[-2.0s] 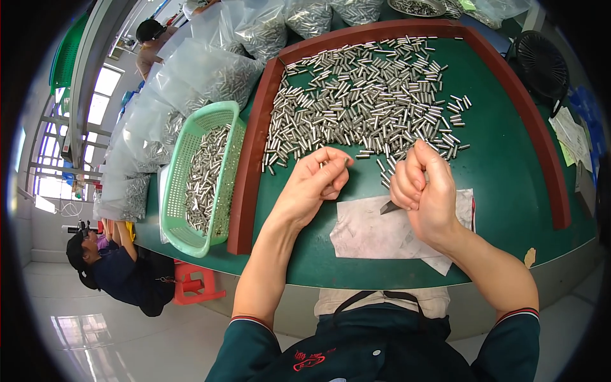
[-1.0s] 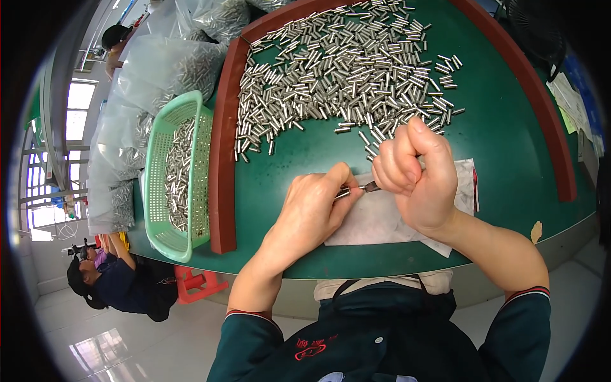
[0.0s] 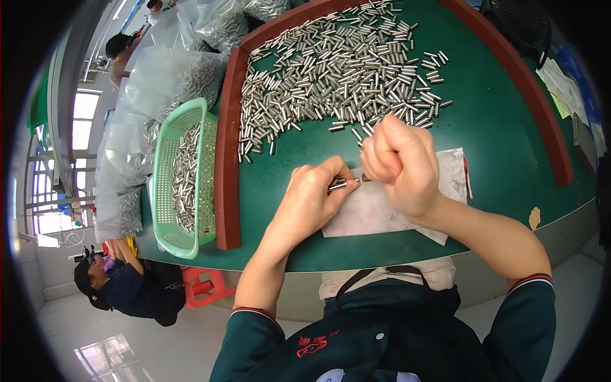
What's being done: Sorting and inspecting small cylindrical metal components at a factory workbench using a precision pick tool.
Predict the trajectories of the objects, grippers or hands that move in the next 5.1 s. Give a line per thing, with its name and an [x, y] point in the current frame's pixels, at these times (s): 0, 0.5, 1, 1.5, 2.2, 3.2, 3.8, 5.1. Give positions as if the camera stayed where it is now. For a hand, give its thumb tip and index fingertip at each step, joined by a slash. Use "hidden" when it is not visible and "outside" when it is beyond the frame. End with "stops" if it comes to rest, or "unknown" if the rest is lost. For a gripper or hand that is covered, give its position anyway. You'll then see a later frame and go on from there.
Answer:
small steel cylinder: [353, 180] [313, 150] hidden hidden hidden hidden hidden hidden
small steel cylinder: hidden hidden hidden [313, 127] [319, 136] [358, 189] [357, 185] [357, 184]
left hand: [349, 185]/[342, 181] [302, 143]/[314, 154] [312, 124]/[316, 130] [309, 131]/[305, 138] [311, 136]/[321, 135] [344, 193]/[338, 187] [353, 195]/[345, 192] [353, 190]/[343, 190]

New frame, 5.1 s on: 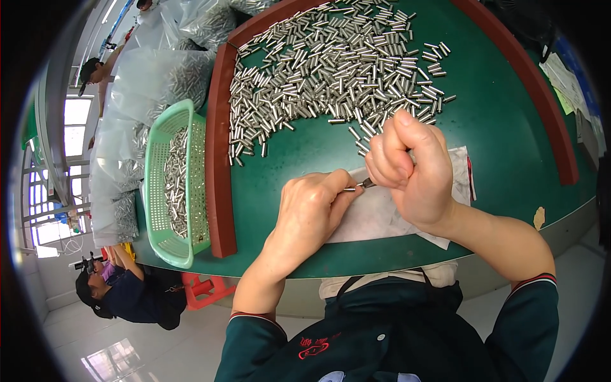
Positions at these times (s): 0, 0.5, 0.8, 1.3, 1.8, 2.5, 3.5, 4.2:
metal pick tool with flat blade: hidden [363, 183] [364, 183] [362, 185] [370, 187] [370, 184] [378, 193] [374, 184]
small steel cylinder: [356, 186] [359, 187] [357, 188] [358, 187] [342, 178] [342, 193] hidden hidden
left hand: [352, 192]/[341, 193] [351, 194]/[349, 192] [349, 195]/[347, 194] [349, 197]/[348, 194] [345, 183]/[339, 183] [335, 194]/[326, 184] [357, 189]/[341, 179] [167, 178]/[158, 180]

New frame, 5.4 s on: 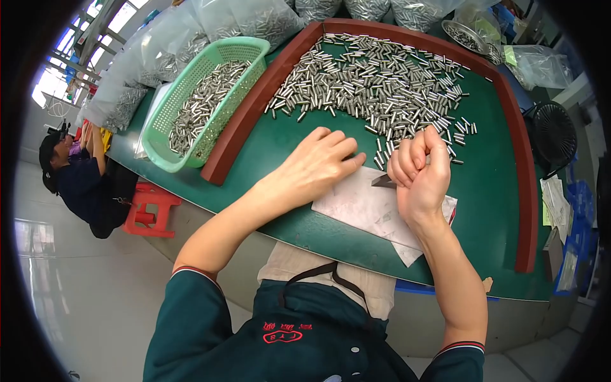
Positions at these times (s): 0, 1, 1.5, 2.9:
metal pick tool with flat blade: hidden [384, 181] [426, 165] [390, 178]
left hand: [339, 171]/[357, 159] [164, 255]/[157, 253] [283, 187]/[284, 177] [358, 137]/[365, 141]

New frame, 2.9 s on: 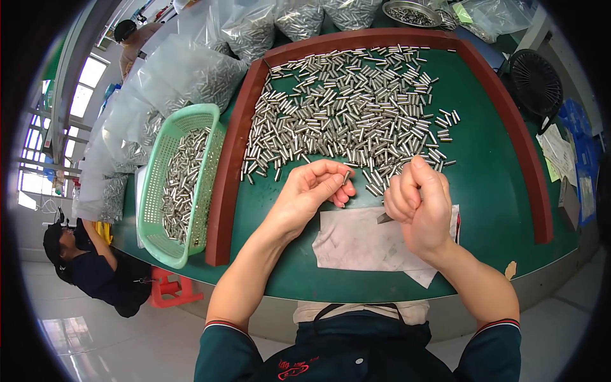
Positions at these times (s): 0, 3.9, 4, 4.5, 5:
small steel cylinder: hidden [349, 188] [360, 212] [360, 222] [362, 221]
left hand: [340, 176]/[349, 175] [341, 184]/[351, 183] [359, 207]/[358, 209] [352, 227]/[347, 219] [353, 224]/[345, 222]

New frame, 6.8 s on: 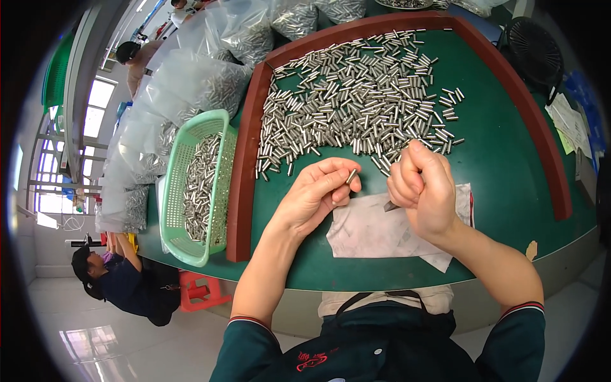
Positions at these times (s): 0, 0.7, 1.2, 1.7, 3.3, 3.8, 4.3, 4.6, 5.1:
small steel cylinder: hidden hidden hidden hidden hidden [345, 157] [346, 159] [363, 186] [371, 208]
left hand: [345, 171]/[355, 168] [354, 153]/[344, 151] [355, 172]/[355, 164] [350, 170]/[350, 168] [362, 161]/[348, 154] [334, 157]/[337, 154] [338, 160]/[345, 154] [353, 181]/[362, 184] [362, 214]/[356, 203]

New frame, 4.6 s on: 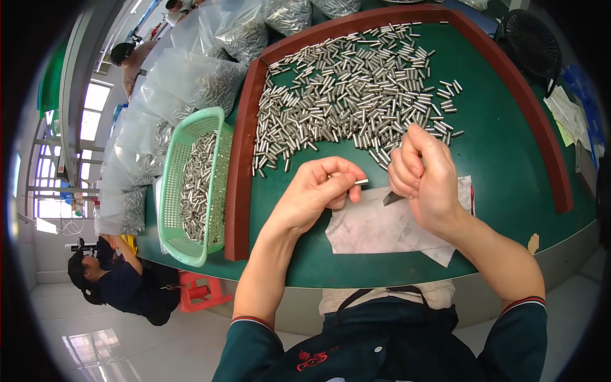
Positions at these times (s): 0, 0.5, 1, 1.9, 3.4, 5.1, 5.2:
small steel cylinder: [361, 181] [369, 204] [372, 205] [357, 186] hidden hidden hidden
left hand: [351, 177]/[360, 179] [360, 210]/[354, 199] [363, 209]/[358, 207] [352, 186]/[352, 186] [340, 160]/[351, 161] [330, 156]/[333, 156] [332, 156]/[338, 155]

